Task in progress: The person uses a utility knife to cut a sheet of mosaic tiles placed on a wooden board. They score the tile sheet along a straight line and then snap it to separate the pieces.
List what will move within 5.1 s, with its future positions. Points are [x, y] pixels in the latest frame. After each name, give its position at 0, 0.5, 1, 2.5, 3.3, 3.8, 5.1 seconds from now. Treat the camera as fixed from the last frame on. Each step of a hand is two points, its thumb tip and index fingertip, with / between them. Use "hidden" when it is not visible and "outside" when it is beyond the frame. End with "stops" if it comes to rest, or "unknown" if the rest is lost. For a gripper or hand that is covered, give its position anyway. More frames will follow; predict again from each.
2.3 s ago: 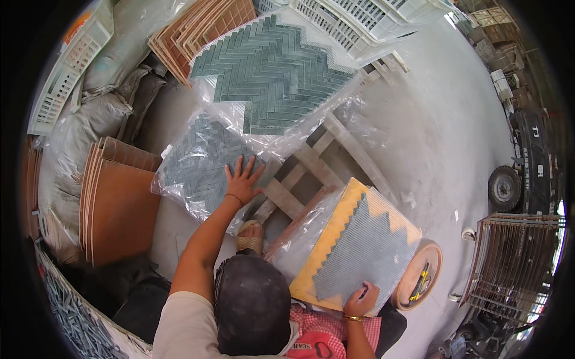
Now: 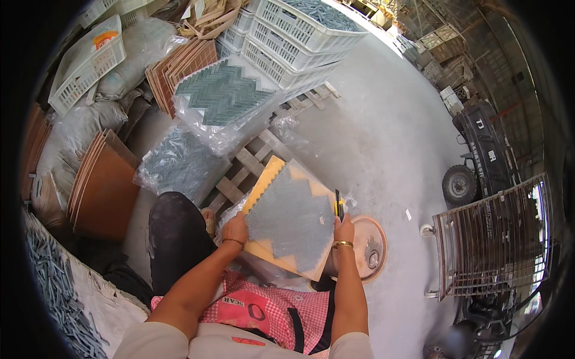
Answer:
yellow and black utility knife: [339, 207] [324, 222] [281, 185] [265, 197] [281, 225] [264, 195] [277, 212]
left hand: [244, 222]/[242, 221] [251, 177]/[252, 179] [267, 179]/[266, 177] [264, 179]/[264, 178] [223, 243]/[222, 238] [259, 204]/[254, 206] [261, 203]/[258, 204]
right hand: [336, 217]/[343, 217] [323, 234]/[331, 232] [282, 197]/[287, 182] [265, 204]/[270, 192] [284, 235]/[287, 217] [279, 208]/[269, 195] [286, 221]/[280, 207]

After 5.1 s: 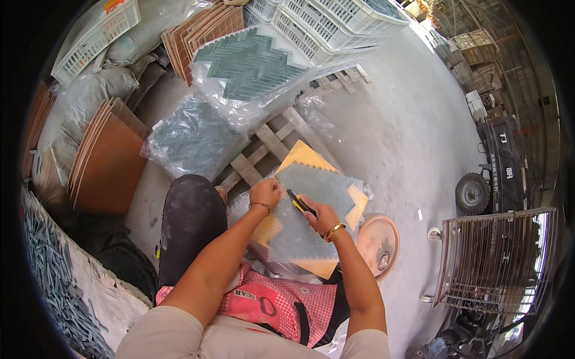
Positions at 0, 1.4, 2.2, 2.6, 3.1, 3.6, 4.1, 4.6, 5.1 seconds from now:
yellow and black utility knife: [299, 204] [283, 219] [293, 232] [277, 214] [288, 202] [299, 217] [304, 222] [292, 221] [281, 226]
gray mesh-backed mosaic tile sheet: [312, 214] [311, 214] [311, 214] [310, 214] [319, 203] [321, 204] [322, 204] [321, 202] [321, 207]
left hand: [282, 191]/[278, 190] [278, 188]/[276, 186] [234, 242]/[234, 237] [268, 218]/[262, 218] [275, 200]/[275, 201] [280, 198]/[278, 198] [285, 204]/[282, 202] [281, 201]/[281, 198] [284, 201]/[280, 197]
right hand: [306, 214]/[302, 197] [282, 226]/[286, 210] [297, 243]/[301, 222] [289, 226]/[281, 210] [300, 215]/[292, 199] [305, 227]/[303, 209] [307, 229]/[306, 212] [293, 229]/[296, 213] [280, 233]/[285, 218]

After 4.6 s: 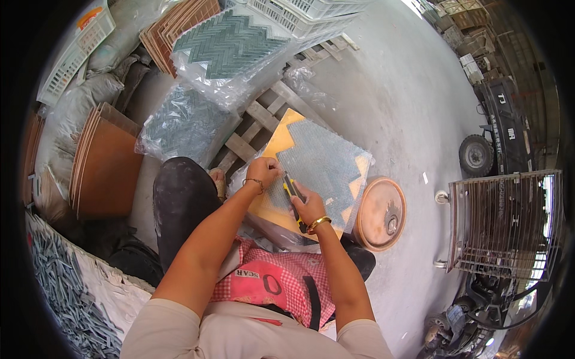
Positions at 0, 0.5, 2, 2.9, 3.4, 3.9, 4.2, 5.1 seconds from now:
yellow and black utility knife: [292, 191] [280, 198] [263, 217] [339, 198] [305, 178] [293, 164] [295, 178] [288, 182]
gray mesh-backed mosaic tile sheet: [319, 169] [319, 174] [311, 173] [317, 170] [333, 175] [329, 176] stops
left hand: [279, 173]/[278, 170] [281, 173]/[277, 169] [263, 155]/[260, 157] [267, 183]/[260, 180] [280, 158]/[279, 157] [277, 157]/[278, 158] [278, 159]/[278, 158] [276, 162]/[275, 161]
right hand: [293, 199]/[295, 184] [281, 205]/[284, 190] [267, 223]/[268, 205] [332, 200]/[337, 200] [305, 190]/[314, 172] [298, 176]/[297, 157] [298, 188]/[298, 167] [292, 194]/[291, 175]

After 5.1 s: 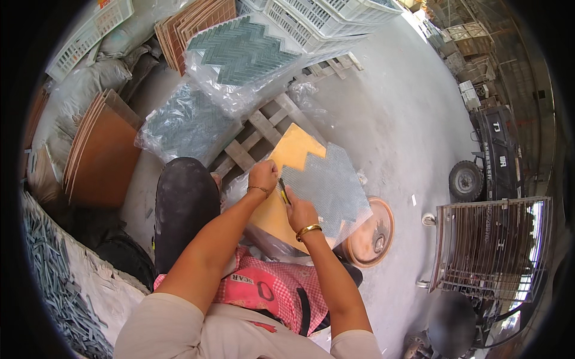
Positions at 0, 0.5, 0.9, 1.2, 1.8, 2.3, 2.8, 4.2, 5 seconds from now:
yellow and black utility knife: [285, 194] [299, 220] [358, 194] [355, 198] [358, 193] [322, 208] [284, 166] [278, 184] [282, 177]
gray mesh-backed mosaic tile sheet: [324, 194] [326, 196] [317, 194] [317, 196] [323, 194] [296, 209] stops
left hand: [275, 173]/[274, 173] [265, 179]/[268, 177] [272, 183]/[268, 184] [267, 178]/[266, 178] [277, 166]/[276, 166] [270, 156]/[270, 157] [274, 157]/[273, 158] [271, 158]/[270, 158] [268, 170]/[266, 170]
right hand: [288, 206]/[288, 187] [297, 230]/[307, 210] [347, 205]/[360, 203] [347, 208]/[358, 202] [350, 205]/[361, 200] [317, 215]/[326, 205] [285, 178]/[288, 157] [277, 193]/[283, 175] [285, 189]/[284, 167]

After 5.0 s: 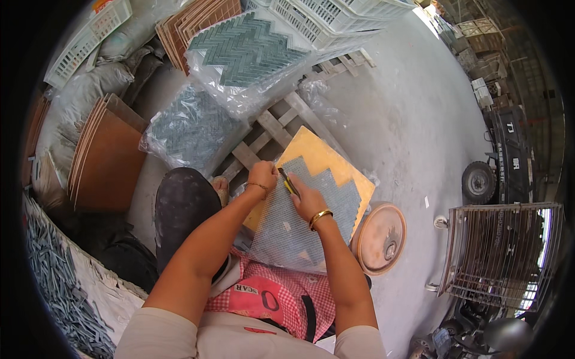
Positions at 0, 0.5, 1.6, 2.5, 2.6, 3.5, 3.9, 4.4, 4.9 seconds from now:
yellow and black utility knife: [289, 183] [288, 185] [296, 194] [290, 184] [287, 183] [293, 193] [281, 185] [285, 190] [281, 192]
right hand: [293, 195]/[291, 172] [291, 197]/[291, 175] [295, 205]/[303, 183] [293, 196]/[292, 173] [293, 196]/[290, 173] [295, 205]/[299, 181] [290, 196]/[284, 177] [294, 200]/[288, 181] [284, 203]/[284, 182]

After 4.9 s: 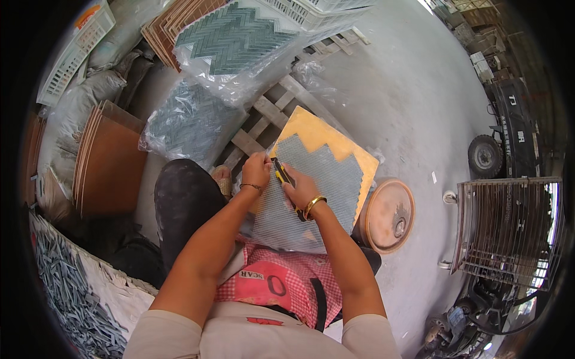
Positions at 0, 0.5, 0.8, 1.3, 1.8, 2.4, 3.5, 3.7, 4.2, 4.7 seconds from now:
yellow and black utility knife: [283, 175] [280, 180] [279, 177] [278, 180] [277, 179] [281, 186] [277, 191] [279, 197] [275, 200] [289, 199]
left hand: [269, 164]/[266, 163] [265, 167]/[262, 165] [265, 167]/[261, 166] [264, 169]/[261, 168] [263, 174]/[261, 173] [262, 173]/[262, 171] [259, 173]/[257, 172] [258, 174]/[256, 173] [256, 173]/[256, 173] [258, 184]/[253, 183]
right hand: [287, 186]/[286, 164] [289, 187]/[280, 167] [288, 187]/[278, 169] [286, 190]/[277, 169] [286, 191]/[278, 171] [287, 199]/[283, 175] [284, 204]/[278, 182] [285, 209]/[279, 187] [279, 213]/[275, 190] [290, 211]/[292, 186]

